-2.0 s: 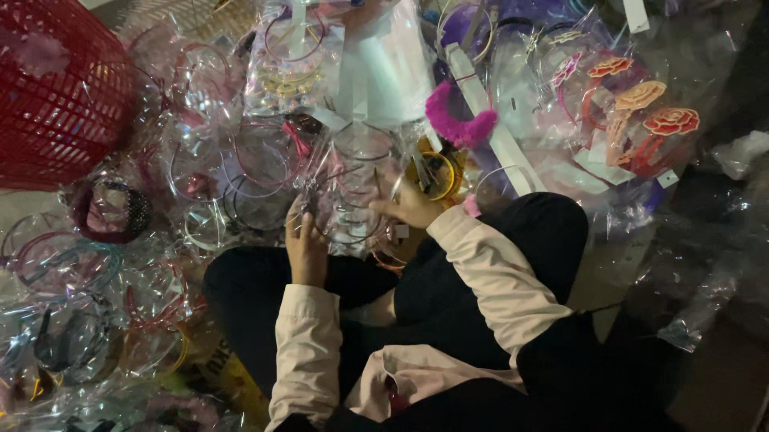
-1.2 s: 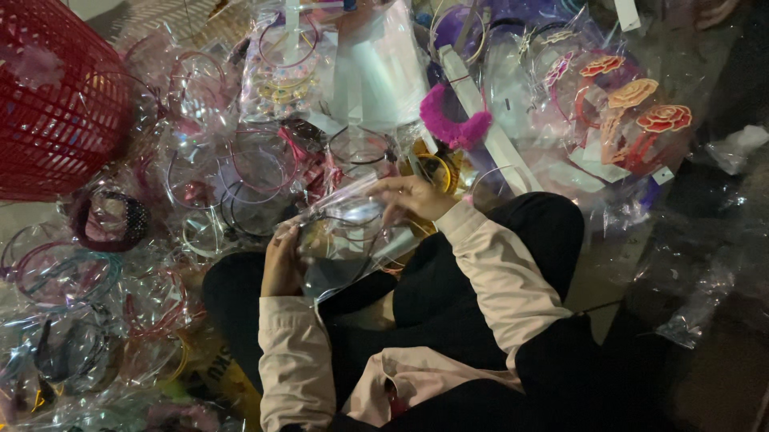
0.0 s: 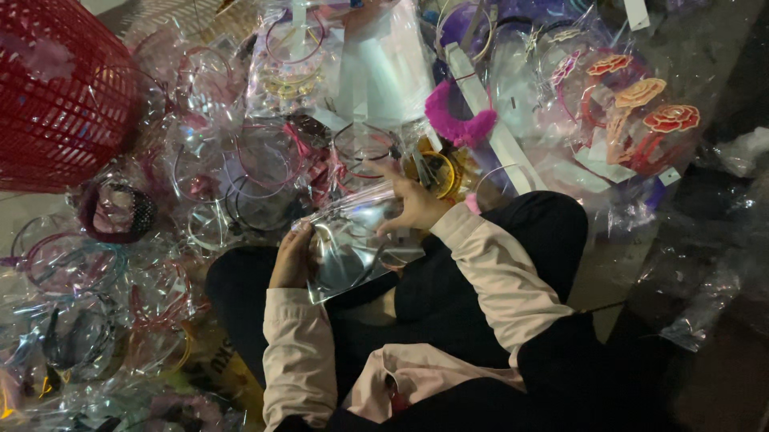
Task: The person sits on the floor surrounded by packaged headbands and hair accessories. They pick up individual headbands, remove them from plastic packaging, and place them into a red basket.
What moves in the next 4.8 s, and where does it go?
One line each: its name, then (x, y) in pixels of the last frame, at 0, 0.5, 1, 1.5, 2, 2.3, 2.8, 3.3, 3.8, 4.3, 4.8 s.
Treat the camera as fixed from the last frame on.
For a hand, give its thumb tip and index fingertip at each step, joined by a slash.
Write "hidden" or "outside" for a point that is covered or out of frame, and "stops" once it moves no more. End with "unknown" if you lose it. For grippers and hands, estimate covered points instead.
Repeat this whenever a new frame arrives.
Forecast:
bagged black bow headband: (358, 244) (358, 242) (358, 242) (357, 186) (377, 196) (377, 203) (379, 204) (379, 207) (380, 205) (386, 194) (391, 167)
left hand: (310, 227)/(315, 223) (307, 214)/(317, 213) (317, 217)/(322, 211) (310, 182)/(306, 165) (333, 163)/(342, 153) (368, 155)/(364, 149) (345, 155)/(353, 150) (339, 156)/(351, 156) (366, 155)/(354, 143) (366, 145)/(369, 145) (388, 126)/(368, 128)
right hand: (372, 239)/(358, 179) (365, 232)/(369, 217) (368, 226)/(366, 216) (419, 143)/(404, 140) (405, 155)/(405, 141) (394, 162)/(389, 152) (407, 151)/(394, 148) (416, 155)/(408, 158) (402, 163)/(404, 147) (411, 147)/(407, 143) (392, 131)/(392, 121)

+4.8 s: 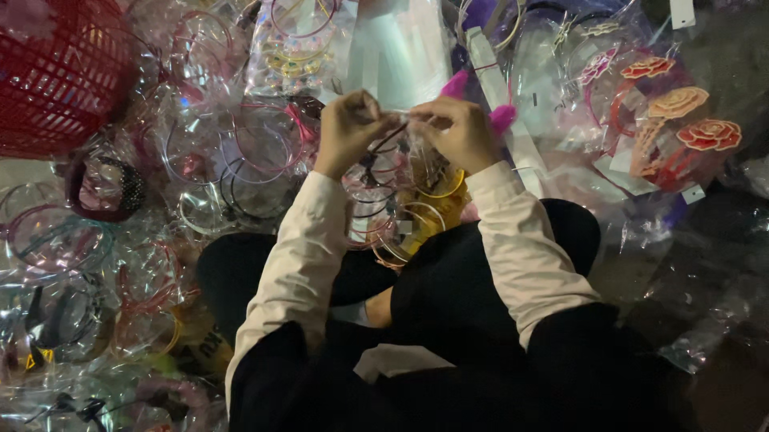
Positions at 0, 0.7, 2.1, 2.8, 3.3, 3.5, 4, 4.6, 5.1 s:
bagged black bow headband: (402, 166) (426, 130) (396, 167) (365, 149) (358, 144) (368, 160) (404, 183) (400, 182) (371, 129)
card strip of bagged headbands: (370, 192) (370, 192) (378, 207) (360, 196) (356, 194) (359, 206) (386, 213) (387, 213) (365, 180)
yellow and metal stapler: (429, 166) (429, 166) hidden (433, 161) (466, 95) (469, 88) (431, 114) (427, 111) (435, 147)
left hand: (404, 121)/(382, 120) (380, 119)/(374, 108) (396, 108)/(393, 110) (346, 98)/(342, 101) (335, 96)/(330, 97) (354, 109)/(350, 108) (406, 125)/(401, 116) (410, 143)/(399, 122) (304, 97)/(290, 79)
right hand: (408, 126)/(408, 116) (474, 95)/(475, 99) (432, 100)/(433, 103) (423, 164)/(441, 172) (461, 92)/(450, 95) (461, 89)/(456, 84) (413, 122)/(417, 115) (411, 121)/(421, 117) (422, 149)/(442, 144)

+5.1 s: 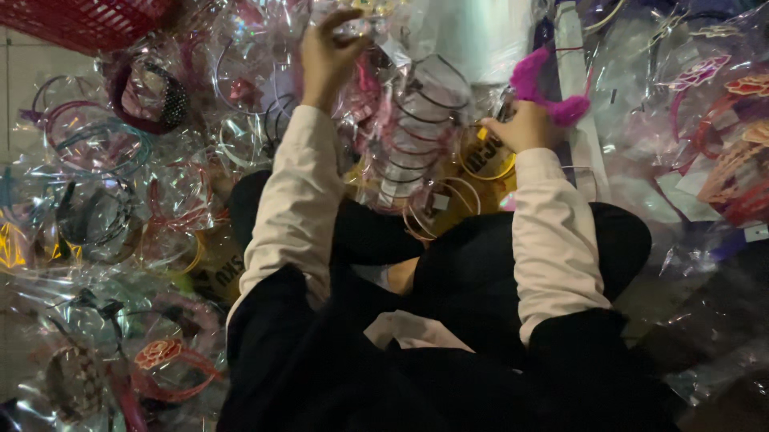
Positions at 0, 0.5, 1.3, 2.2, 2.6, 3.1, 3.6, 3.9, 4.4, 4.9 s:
bagged lavender bow headband: hidden (298, 81) (294, 90) (221, 104) (244, 98) (301, 96) (241, 98) (274, 108) (424, 210) (432, 212)
yellow and metal stapler: (495, 122) (491, 137) (481, 145) (481, 145) (481, 145) (481, 145) (481, 145) hidden hidden hidden
bagged pink bow headband: (342, 79) (342, 79) (303, 93) (228, 122) (248, 105) (316, 92) (283, 94) (308, 101) stops
left hand: (375, 36)/(364, 13) (297, 134)/(283, 118) (304, 120)/(297, 105) (203, 145)/(180, 133) (219, 135)/(185, 127) (295, 123)/(302, 105) (239, 119)/(201, 90) (257, 118)/(205, 102) (421, 163)/(418, 138) (423, 158)/(427, 144)
right hand: (481, 121)/(502, 121) (483, 147)/(499, 140) (503, 147)/(508, 134) (486, 155)/(491, 143) (485, 153)/(489, 145) (481, 153)/(486, 144) (481, 151)/(485, 143) (478, 134)/(476, 126) (433, 175)/(420, 149) (445, 154)/(433, 147)

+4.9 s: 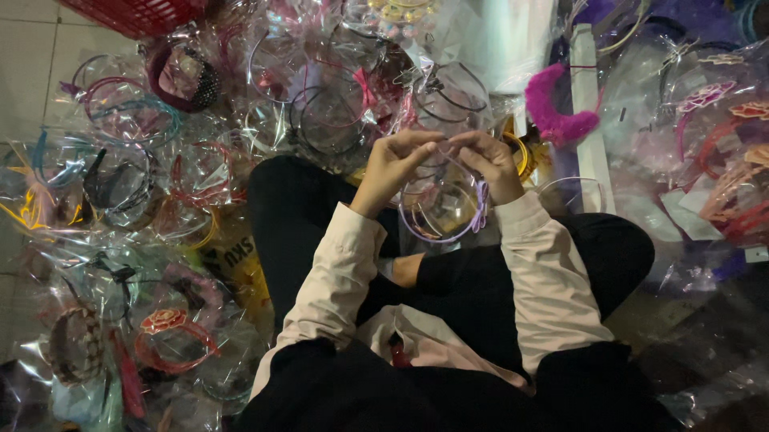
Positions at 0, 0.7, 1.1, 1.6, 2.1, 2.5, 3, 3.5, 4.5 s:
bagged lavender bow headband: (442, 202) (450, 189) (445, 190) (448, 166) (436, 165) (439, 177) (448, 192) (458, 193) (457, 145)
left hand: (439, 147)/(444, 135) (436, 128)/(444, 127) (433, 120)/(437, 131) (431, 130)/(434, 115) (415, 122)/(423, 114) (438, 132)/(439, 129) (447, 137)/(443, 139) (463, 142)/(460, 144) (444, 90)/(446, 76)
right hand: (460, 148)/(448, 141) (504, 123)/(482, 122) (500, 124)/(483, 120) (508, 116)/(499, 109) (481, 137)/(467, 155) (493, 138)/(484, 140) (504, 139)/(484, 133) (527, 126)/(500, 142) (536, 113)/(533, 102)

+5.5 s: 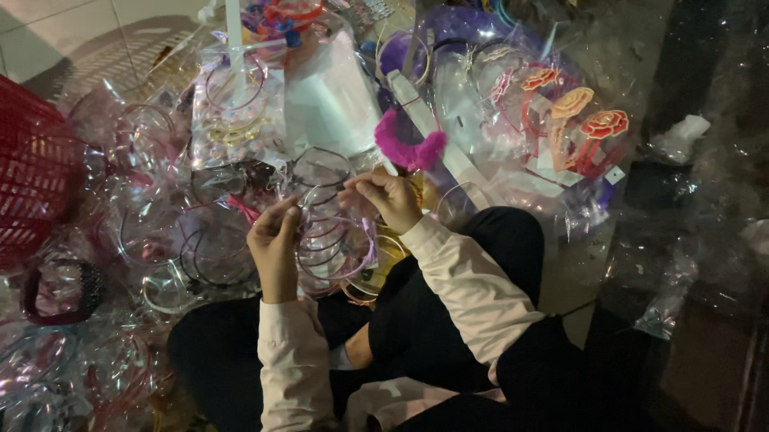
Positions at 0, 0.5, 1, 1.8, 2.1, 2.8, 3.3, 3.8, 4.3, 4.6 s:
bagged black bow headband: (317, 175) (317, 175) (317, 175) (317, 175) (317, 175) (317, 175) (317, 175) (317, 175) (317, 175) (315, 192)
bagged lavender bow headband: (336, 242) (333, 248) (331, 241) (341, 253) (342, 251) (344, 240) (318, 161) (319, 167) (319, 178) (312, 182)
left hand: (298, 207)/(295, 196) (288, 205)/(291, 197) (285, 215)/(295, 214) (310, 208)/(299, 203) (301, 208)/(303, 207) (346, 210)/(334, 203) (296, 138)/(298, 144) (299, 136)/(284, 149) (298, 155)/(295, 163) (289, 147)/(285, 152)
right hand: (352, 186)/(341, 189) (358, 186)/(340, 175) (368, 193)/(353, 199) (360, 204)/(347, 194) (369, 197)/(351, 203) (350, 200)/(349, 198) (405, 148)/(402, 139) (391, 190)/(391, 180) (400, 202)/(398, 205) (379, 212)/(393, 203)

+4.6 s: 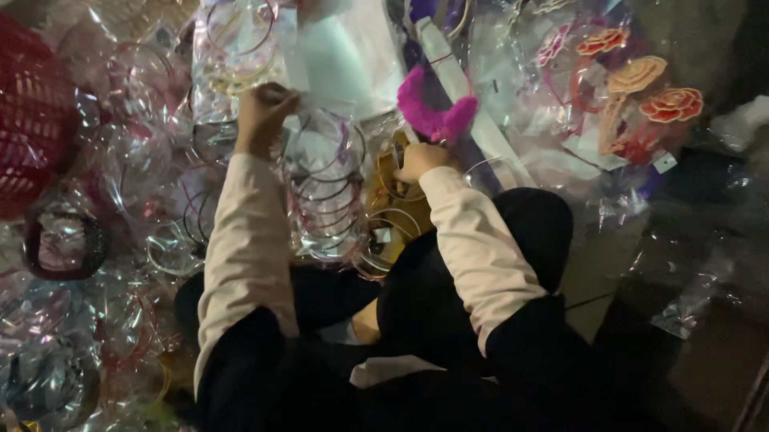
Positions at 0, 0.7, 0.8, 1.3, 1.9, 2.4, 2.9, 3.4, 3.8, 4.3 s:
bagged black bow headband: (327, 150) (337, 178) (336, 180) (356, 199) (370, 212) (372, 215) (325, 148) stops
bagged lavender bow headband: (324, 138) (341, 160) (342, 165) (362, 185) (374, 200) (377, 204) (328, 129) stops
card strip of bagged headbands: (327, 198) (334, 222) (334, 226) (348, 232) (361, 235) (363, 238) (325, 198) stops
yellow and metal stapler: (401, 162) (465, 83) (464, 81) (416, 100) (397, 124) (395, 124) (418, 124) (401, 166) (396, 172) (389, 180)
left hand: (300, 96)/(296, 102) (325, 100)/(320, 97) (331, 101)/(327, 99) (361, 126)/(354, 123) (373, 135)/(365, 131) (380, 154)/(368, 141) (303, 117)/(265, 84) (295, 134)/(270, 112) (320, 167)/(282, 138) (161, 238)/(141, 233)
right hand: (395, 176)/(410, 167) (462, 84)/(463, 68) (458, 84)/(463, 66) (404, 108)/(412, 87) (371, 139)/(378, 137) (377, 132)/(388, 136) (404, 143)/(424, 132) (397, 165)/(418, 163) (393, 138)/(375, 120) (413, 165)/(396, 150)

